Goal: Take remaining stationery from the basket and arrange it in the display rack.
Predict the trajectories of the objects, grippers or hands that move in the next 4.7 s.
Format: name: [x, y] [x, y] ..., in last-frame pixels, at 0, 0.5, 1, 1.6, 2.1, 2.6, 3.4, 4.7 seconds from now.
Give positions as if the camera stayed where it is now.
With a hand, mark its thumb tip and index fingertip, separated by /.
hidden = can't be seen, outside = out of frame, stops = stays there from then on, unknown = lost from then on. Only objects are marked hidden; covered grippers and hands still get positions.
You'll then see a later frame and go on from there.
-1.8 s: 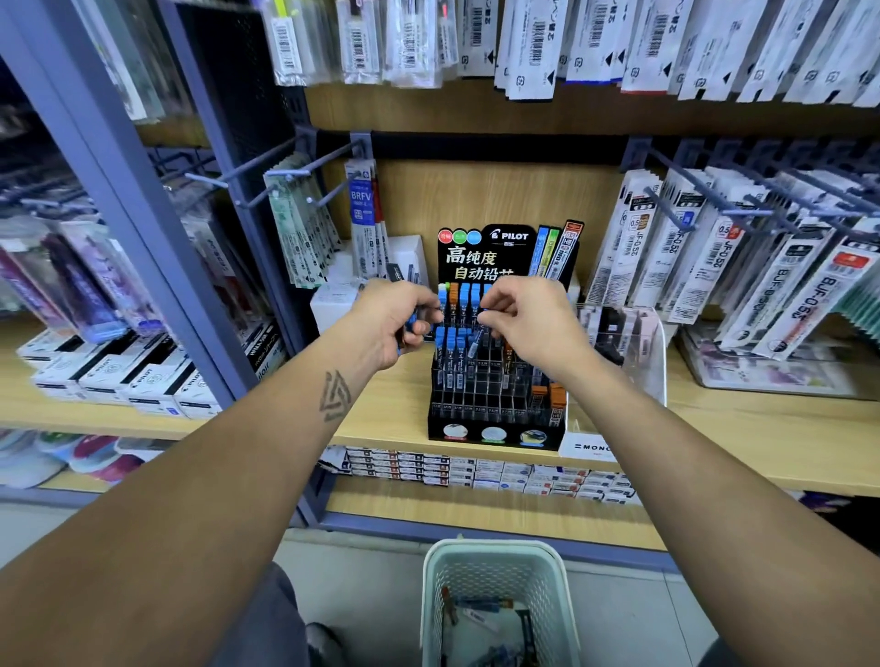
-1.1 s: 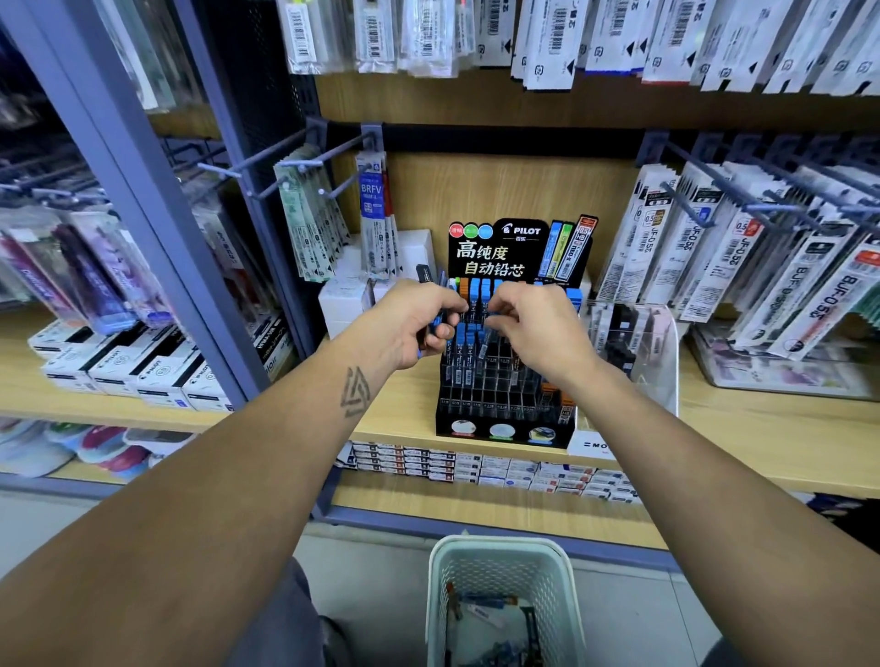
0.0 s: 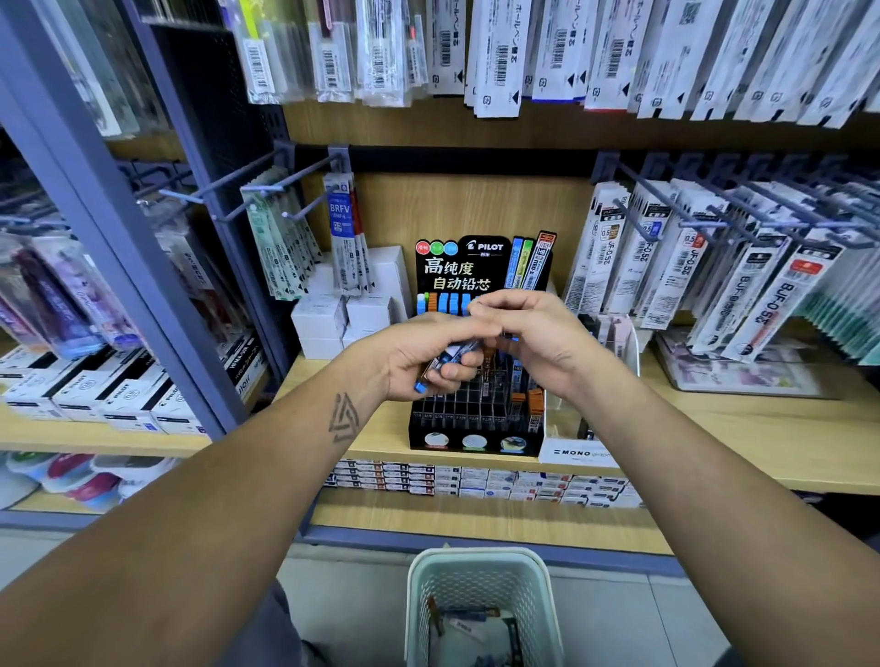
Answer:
bunch of pencil lead cases: [445, 360] [427, 354] [465, 337] [508, 349] [545, 366] [547, 371] [535, 350] [412, 322]
black lead case: hidden [504, 326] [516, 324] [601, 336] [611, 380] [598, 403] hidden hidden
blue-capped lead case: hidden hidden hidden hidden hidden hidden [565, 328] [488, 322]
left hand: [503, 330]/[490, 347] [474, 310]/[463, 328] [502, 319]/[498, 327] [538, 328]/[533, 341] [582, 350]/[572, 355] [585, 352]/[578, 363] [566, 331]/[571, 348] [435, 299]/[446, 316]
right hand: [474, 315]/[470, 310] [499, 301]/[492, 292] [530, 323]/[526, 312] [628, 327]/[632, 318] [620, 360]/[620, 354] [605, 402]/[597, 392] [580, 324]/[574, 326] [494, 311]/[492, 302]

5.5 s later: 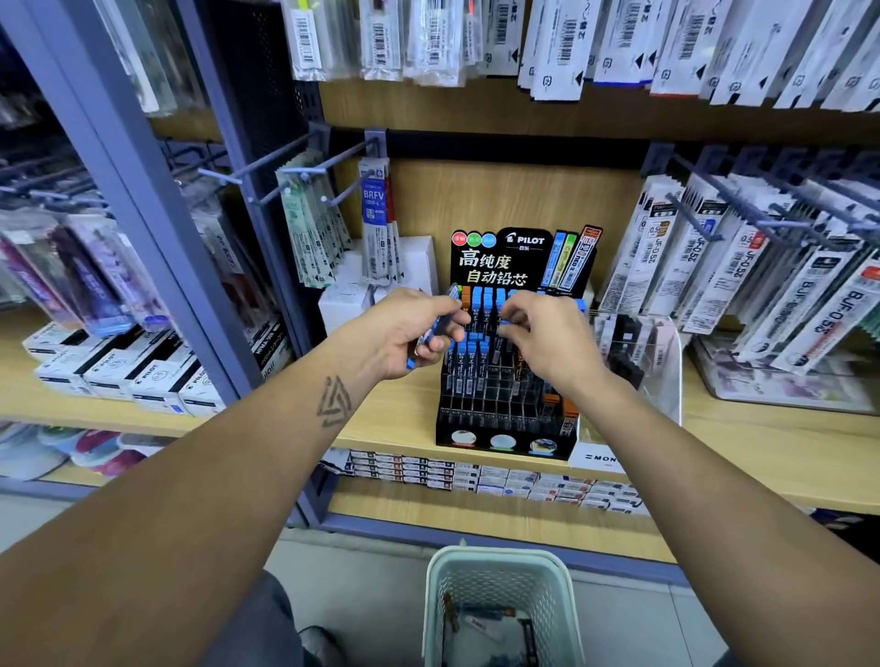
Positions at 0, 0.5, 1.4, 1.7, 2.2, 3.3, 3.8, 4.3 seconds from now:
bunch of pencil lead cases: [430, 331] [445, 341] [447, 347] [453, 333] [440, 324] [446, 327] [446, 330] [456, 331]
blue-capped lead case: hidden hidden [502, 324] [501, 326] [524, 333] [497, 344] stops
left hand: [458, 310]/[467, 324] [472, 315]/[478, 330] [488, 328]/[484, 326] [493, 318]/[489, 321] [475, 305]/[469, 310] [479, 308]/[480, 315] [485, 309]/[481, 316] [485, 318]/[494, 322]
right hand: [499, 325]/[501, 314] [512, 308]/[508, 312] [523, 324]/[521, 312] [506, 342]/[507, 328] [515, 322]/[511, 311] [498, 330]/[499, 320] [498, 339]/[499, 324] [508, 333]/[500, 326]

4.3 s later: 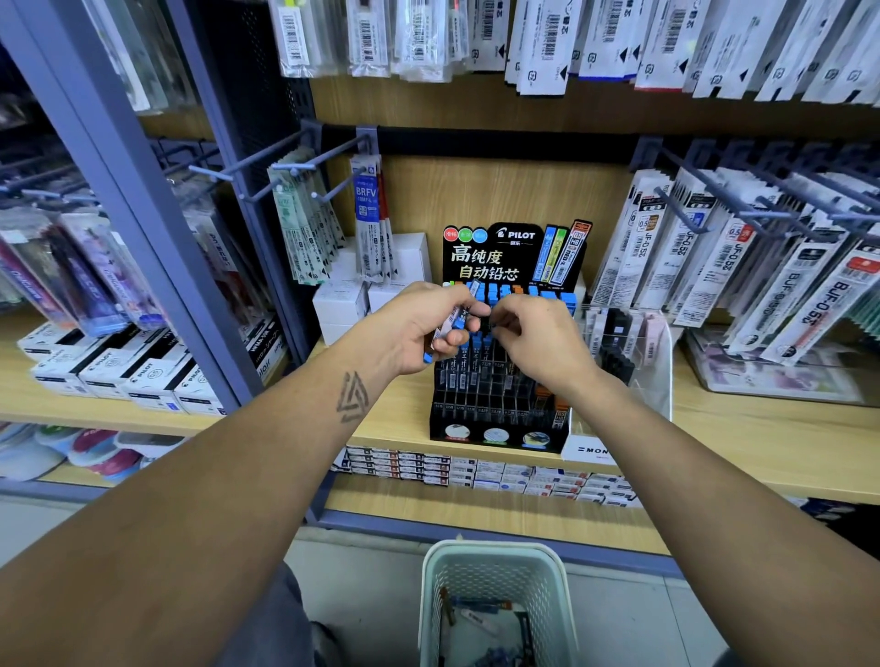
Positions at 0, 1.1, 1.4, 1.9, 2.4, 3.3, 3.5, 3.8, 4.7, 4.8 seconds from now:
bunch of pencil lead cases: [448, 326] [449, 323] [436, 339] [431, 342] [442, 344] [458, 349] [443, 348] [459, 353] [547, 353] [547, 352]
pale pink lead case: hidden hidden hidden hidden hidden [478, 333] [507, 315] [531, 344] [656, 331] [660, 322]
left hand: [477, 312]/[486, 316] [495, 306]/[491, 311] [479, 315]/[476, 325] [470, 318]/[464, 316] [473, 319]/[471, 320] [492, 291]/[503, 328] [489, 305]/[490, 325] [518, 311]/[511, 325] [596, 317]/[596, 326] [593, 320]/[591, 328]
right hand: [500, 327]/[492, 321] [493, 336]/[501, 322] [513, 316]/[507, 305] [502, 317]/[504, 308] [494, 323]/[495, 317] [495, 314]/[497, 309] [526, 318]/[528, 311] [527, 343]/[521, 320] [662, 312]/[663, 301] [672, 301]/[671, 290]

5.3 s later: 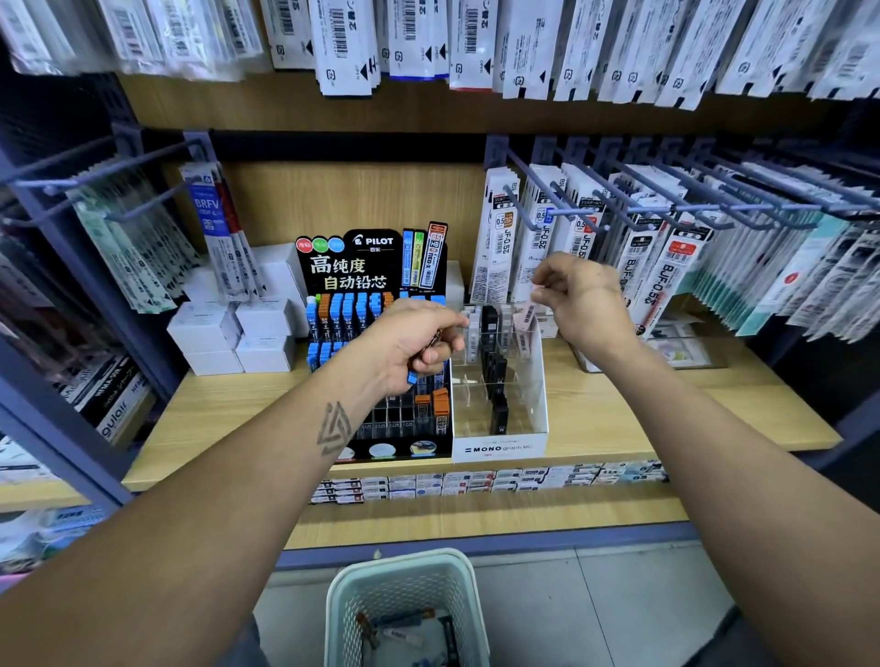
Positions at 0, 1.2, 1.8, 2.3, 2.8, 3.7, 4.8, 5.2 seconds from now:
bunch of pencil lead cases: [422, 362] [416, 370] [417, 369] [413, 366] [404, 358] [291, 368] [324, 352] [323, 353]
pale pink lead case: [527, 316] [530, 358] [527, 361] [527, 361] hidden hidden hidden hidden
orange-capped lead case: hidden hidden hidden hidden [417, 337] [366, 334] [384, 325] [388, 356]
left hand: [462, 326]/[463, 332] [460, 332]/[462, 337] [459, 330]/[461, 336] [451, 333]/[454, 338] [422, 299]/[441, 327] [336, 320]/[340, 331] [329, 342]/[340, 329] [336, 326]/[342, 326]
right hand: [538, 294]/[534, 285] [529, 341]/[525, 335] [518, 314]/[509, 302] [519, 311]/[523, 309] [423, 319]/[419, 323] [377, 348]/[364, 327] [391, 324]/[391, 319] [397, 330]/[391, 326]

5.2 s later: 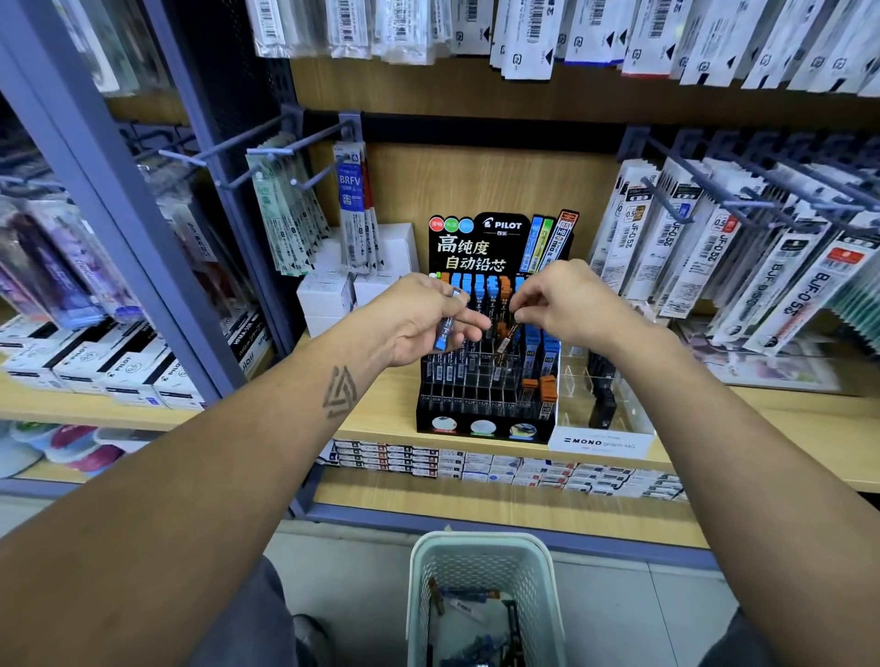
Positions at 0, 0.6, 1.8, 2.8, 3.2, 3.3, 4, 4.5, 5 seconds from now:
orange-capped lead case: [507, 337] [502, 343] [500, 357] stops
blue-capped lead case: hidden hidden hidden [488, 321] [482, 312] [477, 325] [473, 346] stops
left hand: [461, 303]/[466, 304] [468, 303]/[471, 304] [479, 300]/[488, 297] [484, 295]/[478, 281] [443, 311]/[463, 306] [436, 318]/[461, 315] [425, 326]/[459, 325] [466, 498]/[473, 510] outside
right hand: [516, 313]/[509, 309] [512, 316]/[508, 315] [505, 297]/[497, 290] [481, 320]/[485, 311] [487, 299]/[482, 290] [481, 306]/[476, 302] [474, 329]/[467, 317] [502, 518]/[492, 518] outside

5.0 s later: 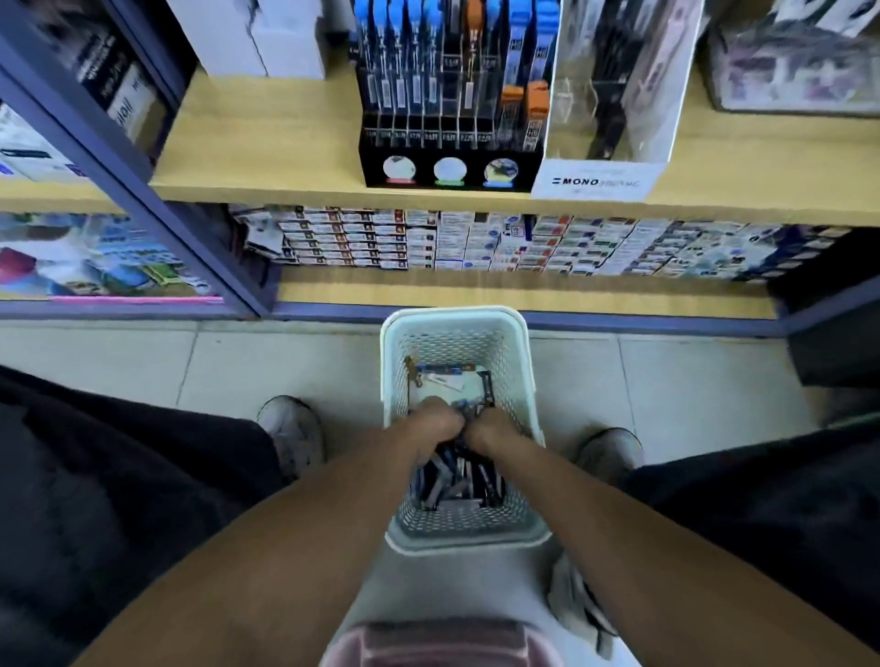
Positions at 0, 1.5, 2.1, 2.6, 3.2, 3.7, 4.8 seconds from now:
handful of blue and black lead cases: hidden [441, 432] [439, 424] [438, 422] [455, 393] [479, 292] [562, 4]
black lead case: hidden hidden hidden hidden hidden [485, 250] outside
left hand: [454, 421]/[451, 428] [478, 476]/[461, 459] [470, 473]/[438, 445] [456, 464]/[440, 439] [472, 394]/[473, 400] [511, 280]/[513, 280] outside
right hand: [468, 427]/[469, 436] [454, 431]/[446, 441] [469, 424]/[467, 430] [473, 425]/[466, 424] [484, 400]/[461, 392] [518, 310]/[494, 287] outside

